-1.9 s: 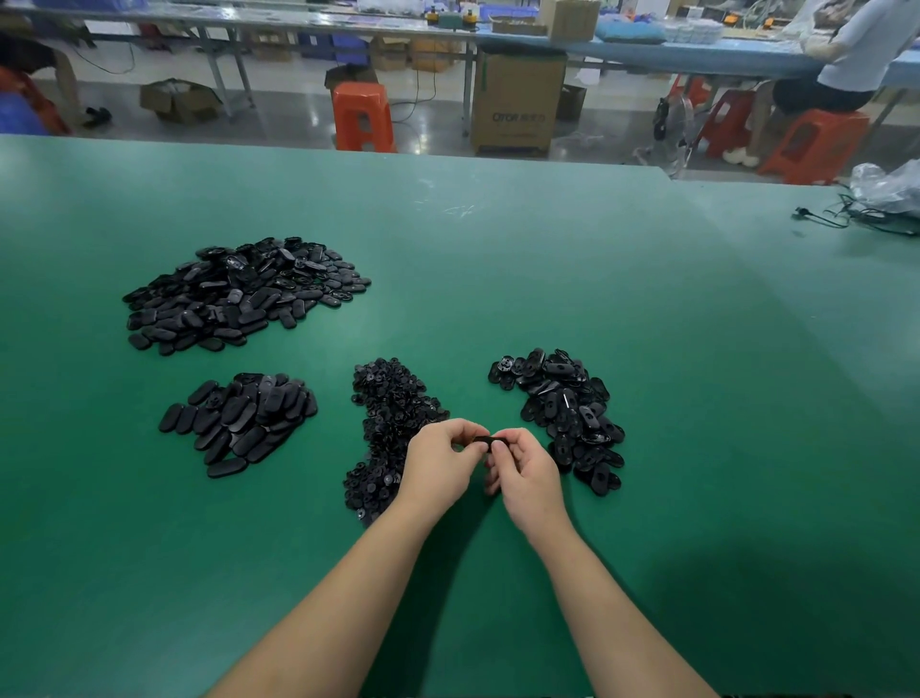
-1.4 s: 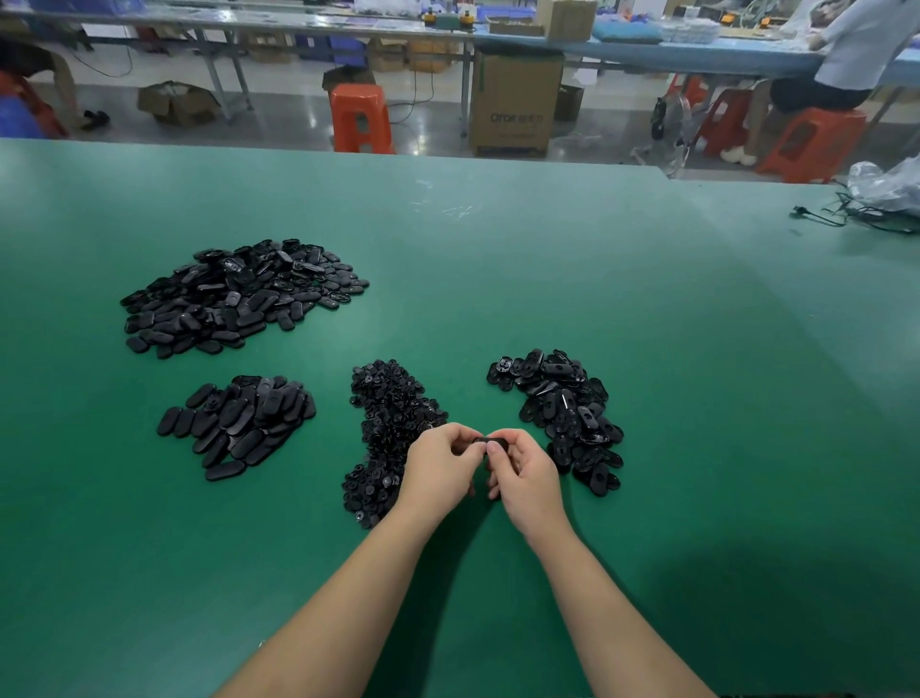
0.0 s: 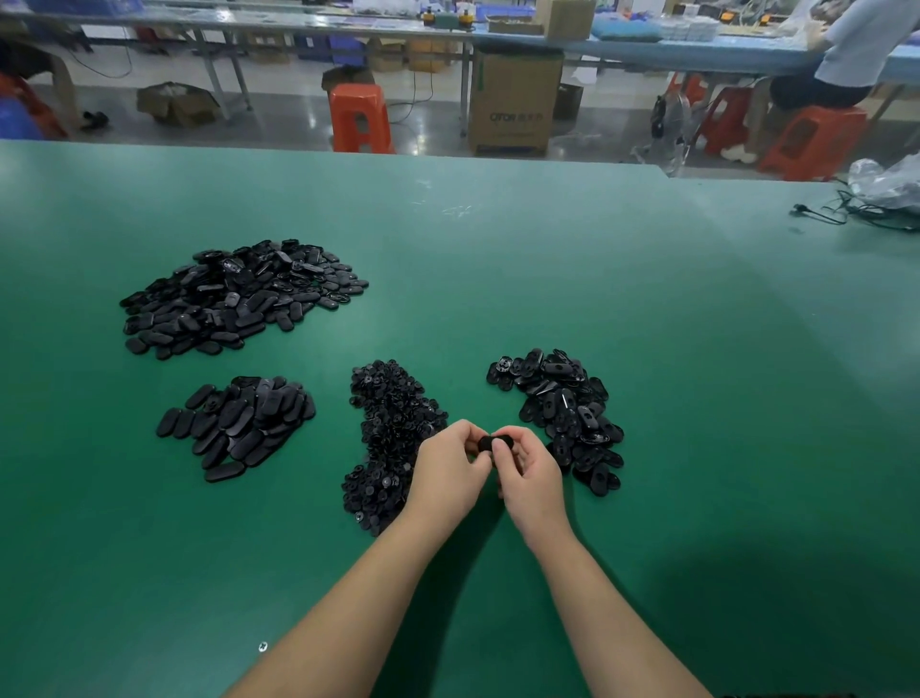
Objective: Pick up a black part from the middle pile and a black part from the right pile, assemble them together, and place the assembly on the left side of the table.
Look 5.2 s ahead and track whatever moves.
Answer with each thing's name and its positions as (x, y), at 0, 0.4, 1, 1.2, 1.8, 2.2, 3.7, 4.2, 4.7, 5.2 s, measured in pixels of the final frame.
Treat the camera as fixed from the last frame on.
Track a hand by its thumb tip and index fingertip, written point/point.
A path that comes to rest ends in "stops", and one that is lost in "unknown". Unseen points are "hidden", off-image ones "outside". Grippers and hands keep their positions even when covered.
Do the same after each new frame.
black oval plastic shell: (494, 442) (456, 428) (237, 406) hidden hidden hidden hidden hidden hidden hidden
small black button: hidden hidden hidden hidden hidden hidden hidden (348, 425) (463, 430) (493, 436)
left hand: (483, 447)/(485, 440) (448, 437)/(448, 421) (253, 403)/(231, 398) (281, 402)/(277, 393) (352, 439)/(360, 429) (359, 435)/(359, 413) (336, 435)/(338, 439) (346, 430)/(351, 419) (456, 432)/(466, 428) (489, 439)/(496, 441)
right hand: (497, 446)/(491, 444) (504, 440)/(492, 432) (495, 443)/(482, 449) (494, 443)/(481, 449) (485, 451)/(475, 452) (583, 404)/(593, 396) (501, 449)/(496, 432) (496, 445)/(501, 418) (515, 443)/(510, 435) (511, 445)/(502, 435)

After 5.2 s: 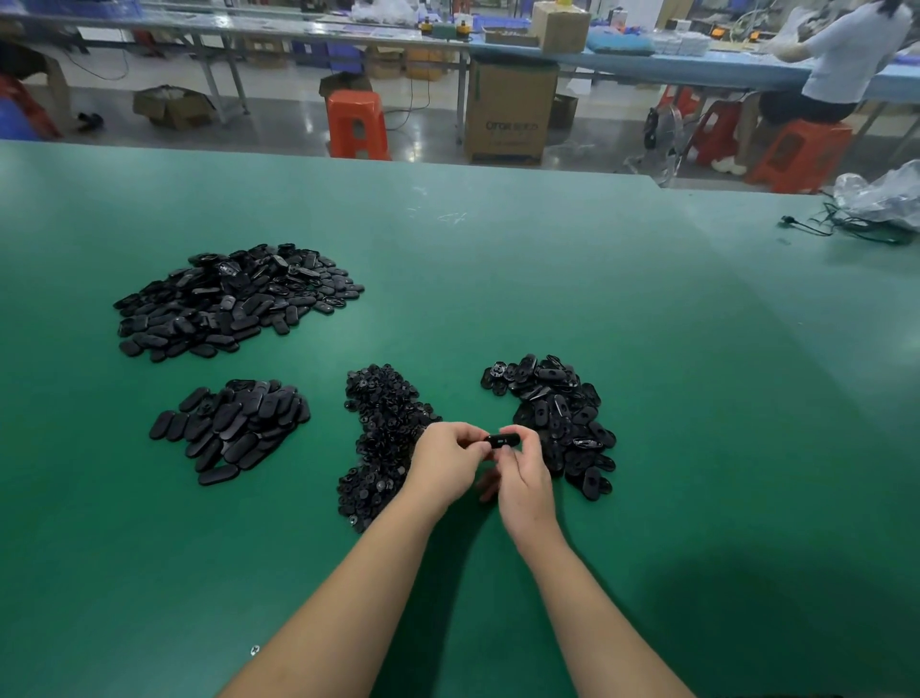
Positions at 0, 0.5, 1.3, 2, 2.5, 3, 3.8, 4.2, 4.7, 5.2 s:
black oval plastic shell: (503, 440) (481, 448) (484, 448) (485, 447) (490, 450) stops
left hand: (484, 444)/(490, 445) (470, 444)/(465, 432) (473, 445)/(477, 449) (487, 451)/(473, 453) (481, 450)/(482, 454) stops

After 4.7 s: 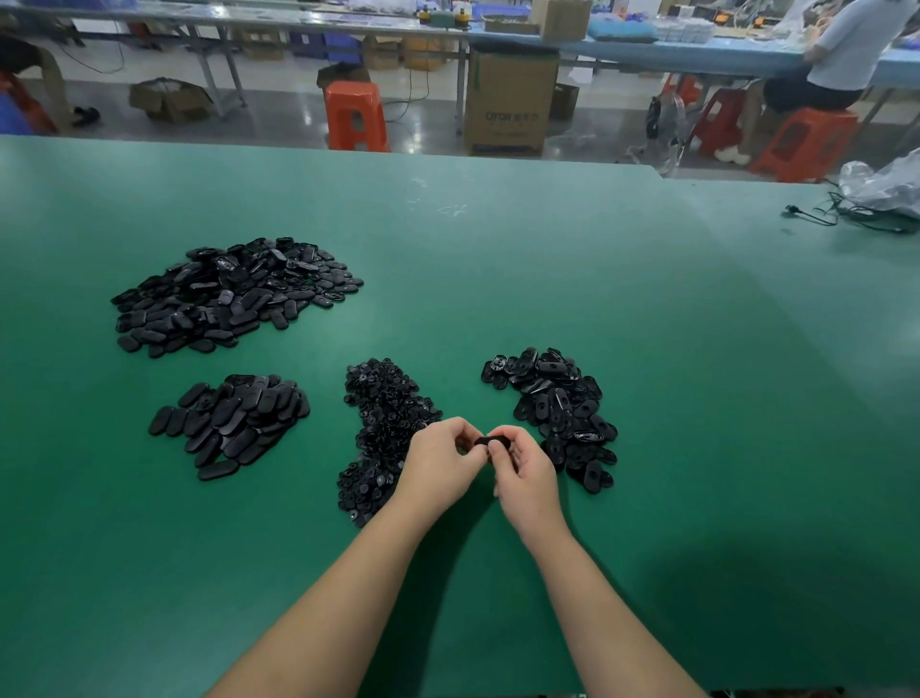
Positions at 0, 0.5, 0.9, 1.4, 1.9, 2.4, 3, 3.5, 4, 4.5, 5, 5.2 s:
black oval plastic shell: (493, 442) (492, 439) (492, 440) (495, 442) (367, 399) (211, 402) hidden hidden hidden hidden hidden hidden
black oval plastic shell: hidden hidden hidden hidden hidden hidden hidden hidden hidden hidden (513, 384) (483, 427)
left hand: (481, 445)/(479, 448) (485, 443)/(483, 449) (484, 444)/(480, 450) (483, 446)/(485, 436) (362, 409)/(355, 396) (227, 397)/(214, 394) (337, 424)/(345, 418) (341, 425)/(343, 412) (338, 426)/(341, 417) (338, 426)/(342, 419) (336, 424)/(340, 414) (346, 414)/(343, 390)
right hand: (494, 445)/(487, 443) (497, 445)/(487, 442) (496, 447)/(486, 442) (495, 444)/(491, 439) (496, 440)/(488, 438) (495, 443)/(485, 444) (492, 449)/(482, 448) (520, 424)/(518, 410) (534, 407)/(553, 393) (529, 407)/(548, 403) (513, 388)/(515, 382) (483, 429)/(482, 419)

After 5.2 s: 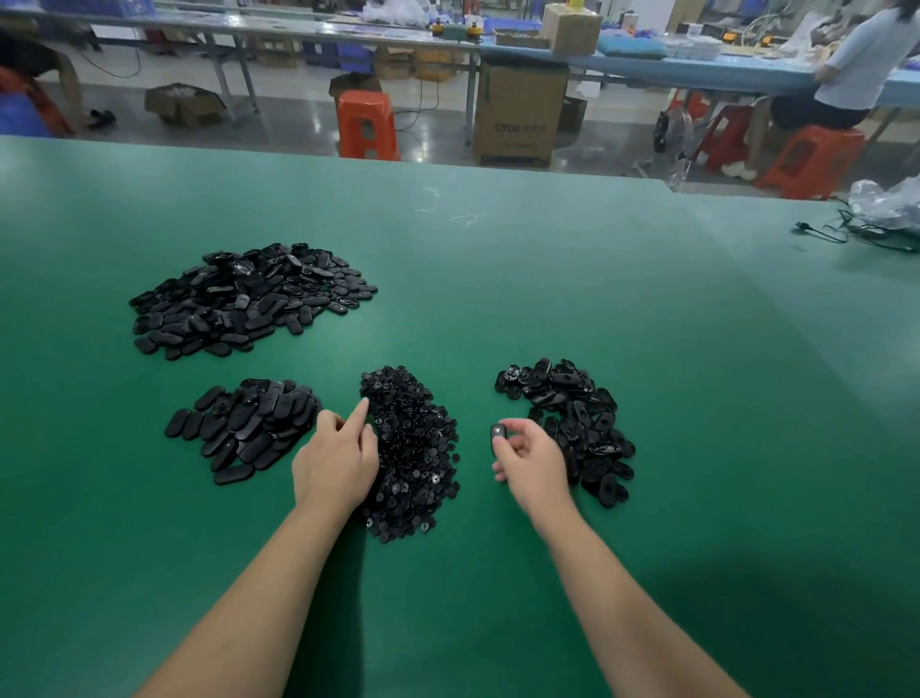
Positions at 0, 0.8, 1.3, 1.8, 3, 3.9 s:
small black button: hidden hidden hidden (371, 437) (379, 436) (489, 430)
left hand: (362, 422)/(358, 397) (358, 430)/(357, 433) (359, 432)/(359, 435) (365, 447)/(368, 444) (377, 440)/(378, 439) (483, 433)/(483, 426)
right hand: (498, 440)/(498, 430) (515, 445)/(507, 441) (511, 448)/(508, 441) (509, 448)/(507, 442) (512, 445)/(507, 441) (519, 440)/(507, 433)

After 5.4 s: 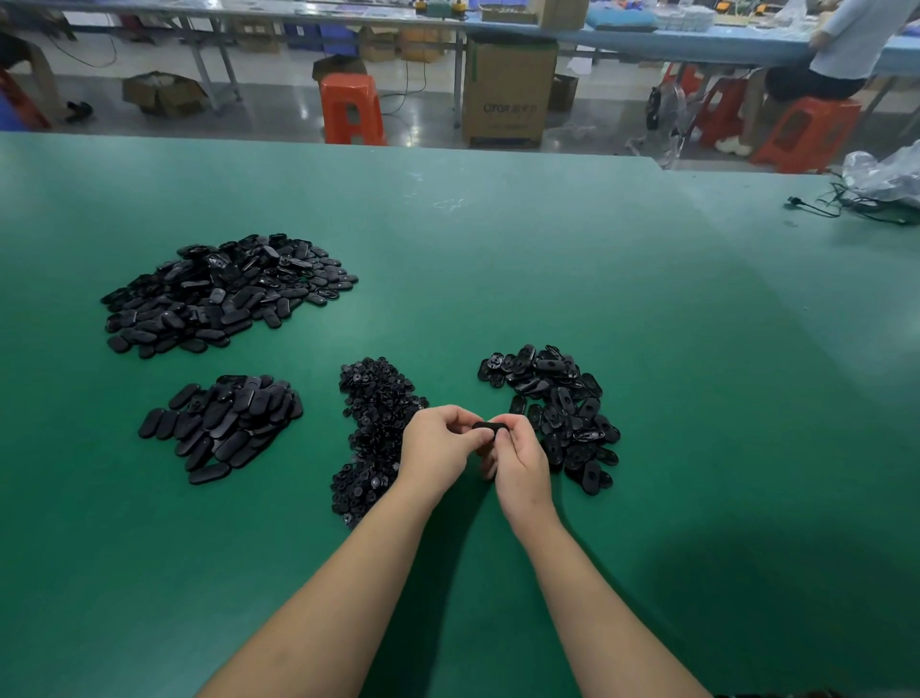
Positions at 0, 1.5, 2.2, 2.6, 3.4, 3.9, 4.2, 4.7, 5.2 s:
black oval plastic shell: (489, 427) (492, 433) (338, 385) (224, 400) hidden hidden hidden hidden hidden
left hand: (487, 432)/(484, 429) (478, 438)/(484, 437) (334, 398)/(323, 391) (234, 397)/(218, 391) (328, 423)/(338, 405) (336, 424)/(332, 431) (336, 423)/(334, 423) (327, 424)/(333, 417) (327, 423)/(333, 413)
right hand: (499, 433)/(485, 430) (492, 432)/(486, 431) (495, 426)/(486, 422) (491, 427)/(482, 429) (491, 436)/(480, 435) (490, 438)/(479, 435) (489, 439)/(478, 437) (472, 441)/(464, 441) (552, 411)/(569, 396)

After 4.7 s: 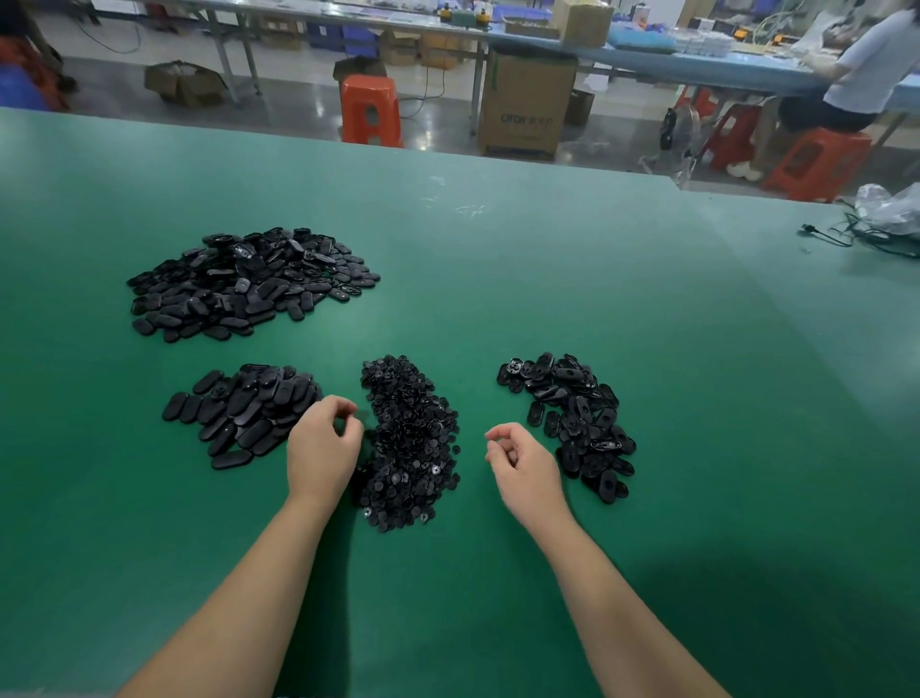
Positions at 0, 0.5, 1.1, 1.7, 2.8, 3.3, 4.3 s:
black oval plastic shell: hidden hidden hidden (567, 403) (541, 421) (516, 422) (509, 431)
left hand: (348, 418)/(355, 412) (348, 417)/(355, 408) (347, 417)/(353, 410) (348, 417)/(355, 409) (348, 417)/(354, 410) (348, 417)/(355, 410) (462, 412)/(471, 410)
right hand: (492, 444)/(485, 443) (570, 419)/(587, 405) (580, 416)/(589, 411) (584, 406)/(576, 406) (533, 426)/(527, 405) (512, 421)/(519, 407) (520, 441)/(510, 423)

